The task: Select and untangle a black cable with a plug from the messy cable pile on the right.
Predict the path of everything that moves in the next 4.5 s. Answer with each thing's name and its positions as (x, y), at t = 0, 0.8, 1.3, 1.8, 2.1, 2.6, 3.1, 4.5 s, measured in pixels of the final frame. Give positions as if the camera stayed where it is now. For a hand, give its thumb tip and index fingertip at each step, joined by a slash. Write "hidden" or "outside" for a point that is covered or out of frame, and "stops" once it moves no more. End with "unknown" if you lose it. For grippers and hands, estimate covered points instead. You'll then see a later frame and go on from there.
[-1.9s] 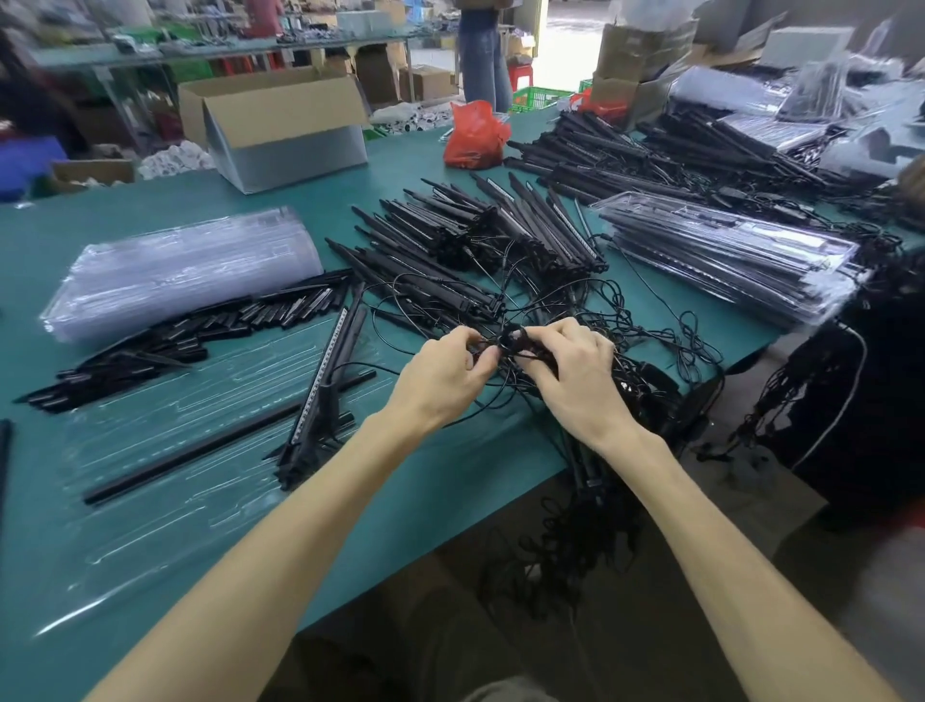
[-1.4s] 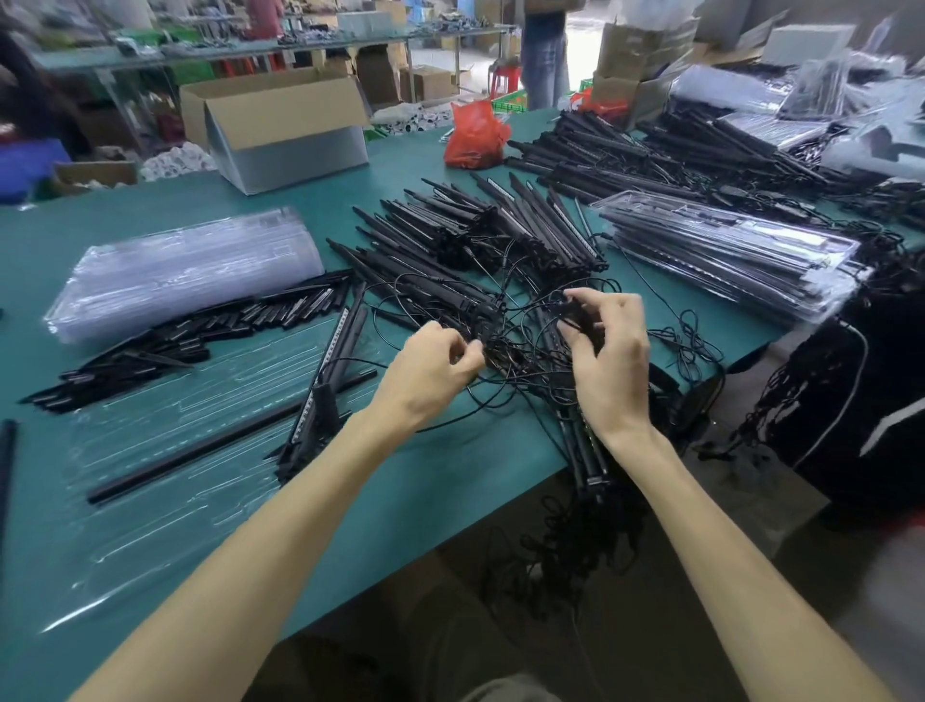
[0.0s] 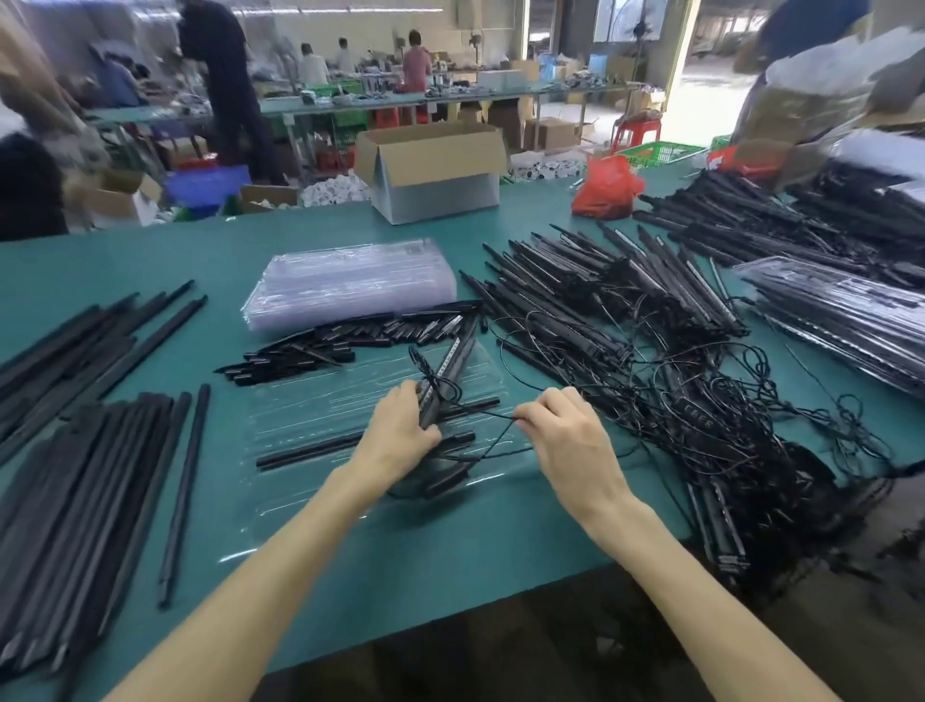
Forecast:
black LED light bar bundle: (445, 381) (368, 339) (357, 355) (336, 354) (322, 350) (282, 328) (323, 346) (335, 367)
black cable with inline switch and USB plug: (465, 441) (413, 417) (428, 425) (424, 427) (423, 421) (382, 426) (409, 437) (427, 434)
left hand: (432, 428)/(421, 399) (357, 390)/(351, 352) (354, 368)/(343, 358) (343, 364)/(333, 350) (332, 357)/(326, 346) (285, 333)/(274, 318) (321, 346)/(313, 337) (330, 363)/(320, 354)
right hand: (523, 424)/(520, 418) (494, 435)/(490, 386) (536, 438)/(538, 373) (572, 449)/(570, 374) (578, 446)/(576, 372) (592, 451)/(579, 422) (584, 408)/(576, 453) (589, 412)/(587, 416)

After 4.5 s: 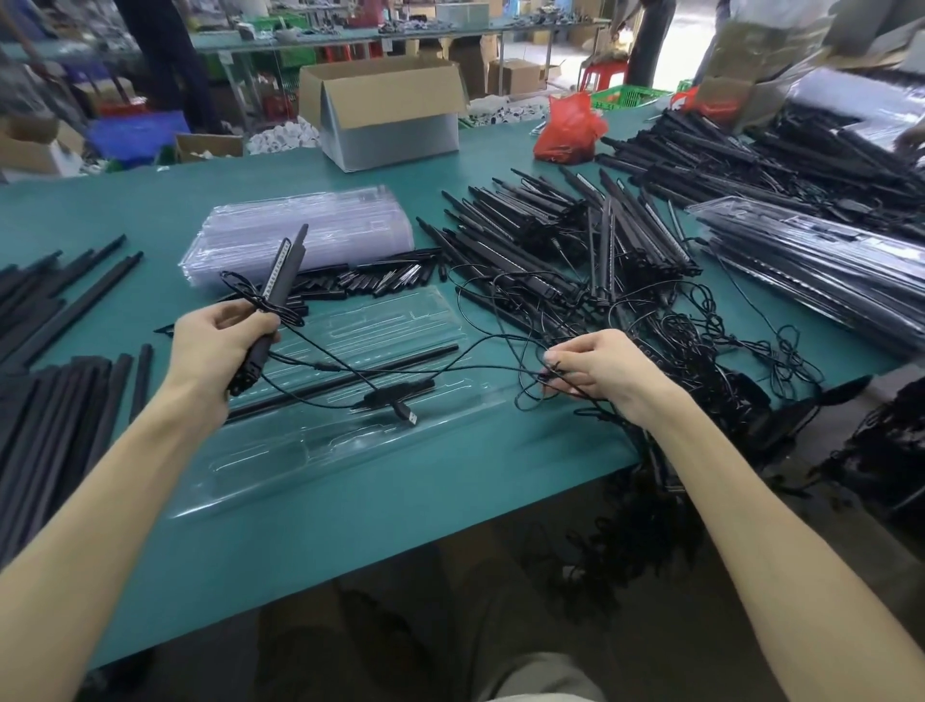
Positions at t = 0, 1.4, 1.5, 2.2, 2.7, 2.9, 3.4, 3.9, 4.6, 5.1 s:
black LED light bar bundle: (269, 311) (284, 354) (282, 367) (297, 376) stops
black cable with inline switch and USB plug: (383, 384) (393, 391) (395, 391) (379, 400) (357, 400) (353, 407) (353, 433) (351, 434) (422, 364) (478, 393)
left hand: (276, 315)/(265, 307) (294, 364)/(288, 353) (291, 377)/(280, 355) (312, 339)/(310, 311) (235, 361)/(234, 354) (230, 362)/(226, 349) (230, 461)/(229, 462) (299, 453)/(256, 446) (451, 181)/(489, 197) (554, 358)/(555, 345)
right hand: (545, 354)/(543, 359) (558, 366)/(563, 361) (561, 364)/(564, 360) (553, 378)/(553, 372) (548, 379)/(547, 376) (547, 379)/(547, 378) (546, 379)/(545, 378) (544, 380)/(543, 378) (532, 391)/(530, 384) (538, 389)/(536, 382)

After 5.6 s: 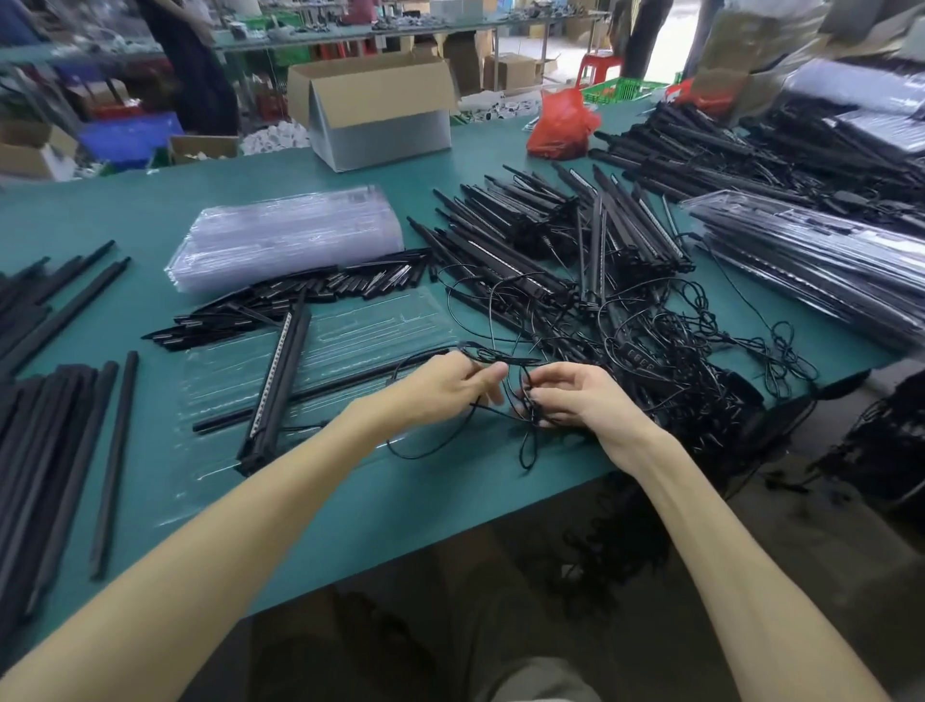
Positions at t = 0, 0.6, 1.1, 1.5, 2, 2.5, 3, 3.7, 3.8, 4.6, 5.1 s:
black cable with inline switch and USB plug: (474, 407) (494, 407) (500, 426) (493, 435) (496, 431) (497, 427) (507, 438) (509, 435) (508, 431) (498, 437) (485, 437)
left hand: (508, 367)/(499, 405) (553, 337)/(552, 332) (502, 420)/(496, 411) (486, 371)/(478, 377) (507, 364)/(508, 377) (493, 376)/(494, 386) (519, 361)/(511, 367) (510, 371)/(527, 344) (514, 374)/(530, 344) (498, 349)/(500, 347) (493, 345)/(490, 347)
right hand: (531, 394)/(524, 379) (527, 396)/(526, 384) (529, 393)/(528, 376) (530, 382)/(520, 369) (527, 380)/(517, 365) (529, 376)/(523, 360) (535, 380)/(531, 366) (536, 374)/(524, 374) stops

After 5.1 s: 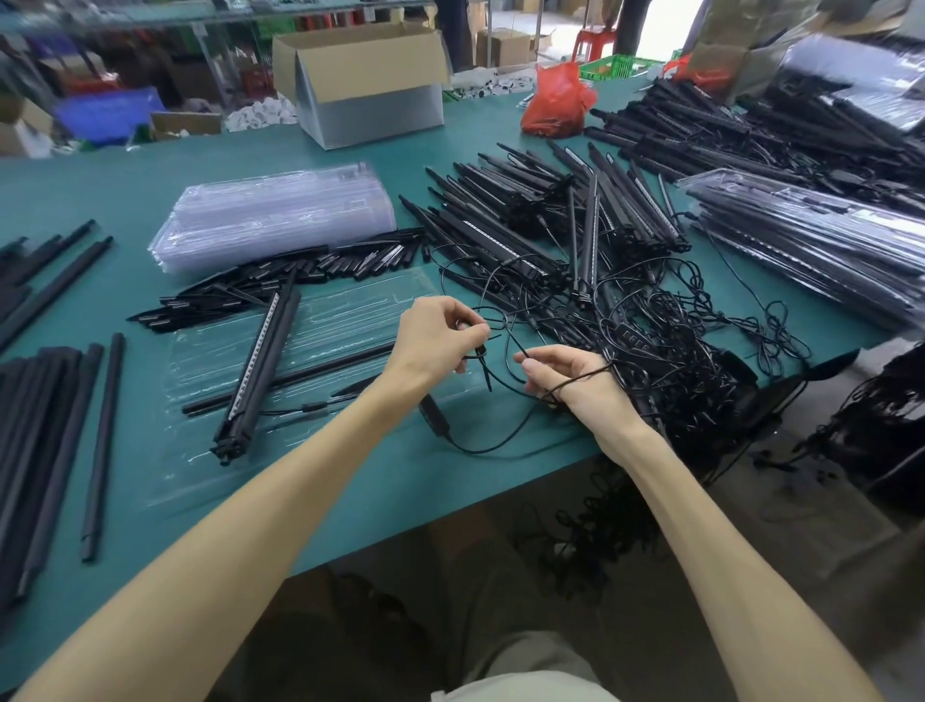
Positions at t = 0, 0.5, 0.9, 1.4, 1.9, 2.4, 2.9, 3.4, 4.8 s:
black cable with inline switch and USB plug: (477, 423) (464, 421) (456, 421) (451, 381) (448, 333) (494, 344) (465, 368) (475, 355) (520, 342)
left hand: (485, 330)/(482, 332) (449, 369)/(447, 336) (435, 380)/(430, 373) (442, 288)/(453, 292) (397, 210)/(400, 210) (510, 230)/(528, 234) (414, 326)/(442, 315) (459, 338)/(446, 331) (501, 384)/(498, 356)
right hand: (524, 361)/(514, 356) (518, 370)/(513, 360) (518, 372)/(512, 361) (512, 388)/(509, 372) (514, 396)/(516, 347) (512, 390)/(510, 357) (522, 366)/(508, 360) (531, 344)/(507, 349) (691, 237)/(643, 275)

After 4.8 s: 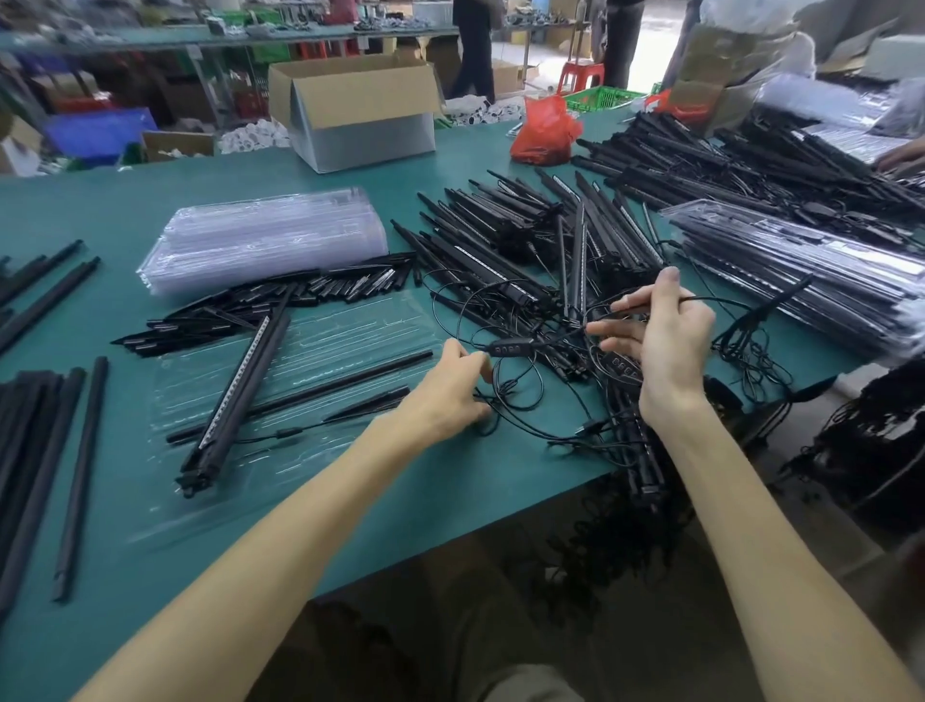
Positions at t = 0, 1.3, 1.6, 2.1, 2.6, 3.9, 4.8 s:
black cable with inline switch and USB plug: (509, 369) (502, 388) (488, 378) (415, 380) (411, 410) (482, 389) (410, 371)
left hand: (490, 410)/(487, 382) (480, 356)/(468, 364) (424, 336)/(438, 341) (292, 357)/(298, 325) (274, 352)/(287, 282) (492, 371)/(486, 370) (364, 334)/(359, 346)
right hand: (672, 271)/(626, 306) (511, 372)/(508, 377) (519, 389)/(509, 378) (520, 375)/(509, 386) (493, 397)/(495, 405) (496, 368)/(494, 387) (509, 356)/(490, 363)

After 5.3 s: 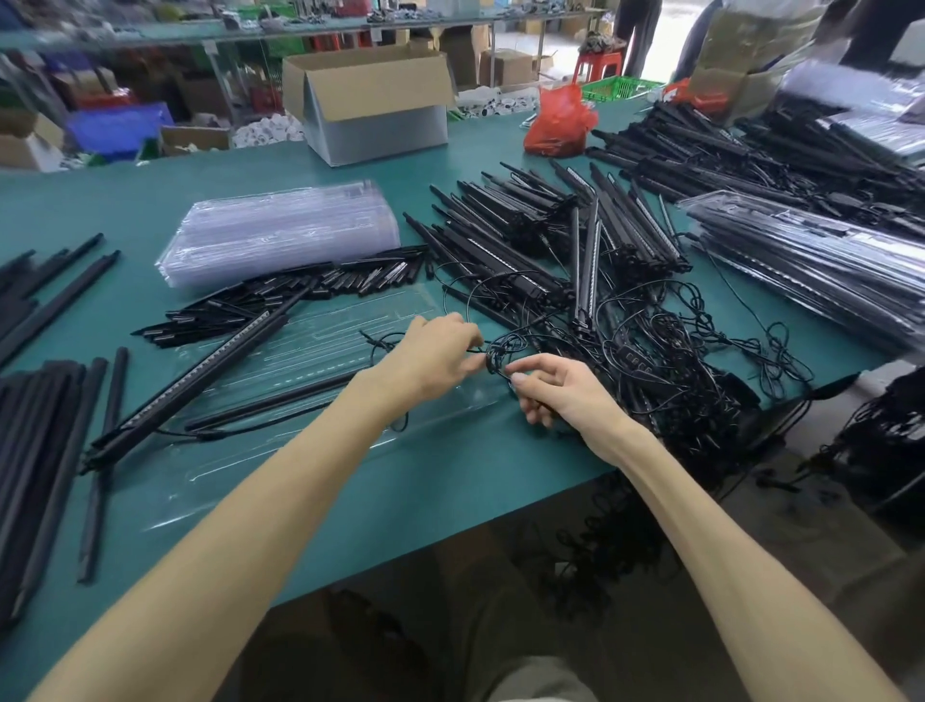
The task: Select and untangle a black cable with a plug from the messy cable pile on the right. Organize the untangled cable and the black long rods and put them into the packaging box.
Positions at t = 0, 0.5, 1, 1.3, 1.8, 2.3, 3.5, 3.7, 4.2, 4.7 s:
black LED light bar bundle: (189, 388) (189, 388) (189, 388) (189, 388) (189, 388) (189, 388) (190, 374) (185, 379) (156, 279) (236, 311)
black cable with inline switch and USB plug: (434, 362) (384, 370) (365, 377) (365, 376) (350, 380) (332, 382) (301, 377) (300, 378) (292, 365) (352, 379)
left hand: (485, 350)/(480, 340) (501, 357)/(493, 344) (488, 368)/(498, 347) (510, 355)/(505, 354) (505, 363)/(506, 346) (447, 308)/(441, 326) (174, 405)/(159, 383) (172, 403)/(159, 384) (164, 350)/(155, 332) (237, 381)/(219, 349)
right hand: (511, 378)/(504, 373) (505, 357)/(508, 377) (518, 380)/(511, 399) (519, 380)/(512, 402) (506, 374)/(499, 399) (519, 357)/(501, 392) (393, 388)/(381, 392) (364, 391)/(379, 399) (370, 275)/(374, 263) (375, 354)/(389, 307)

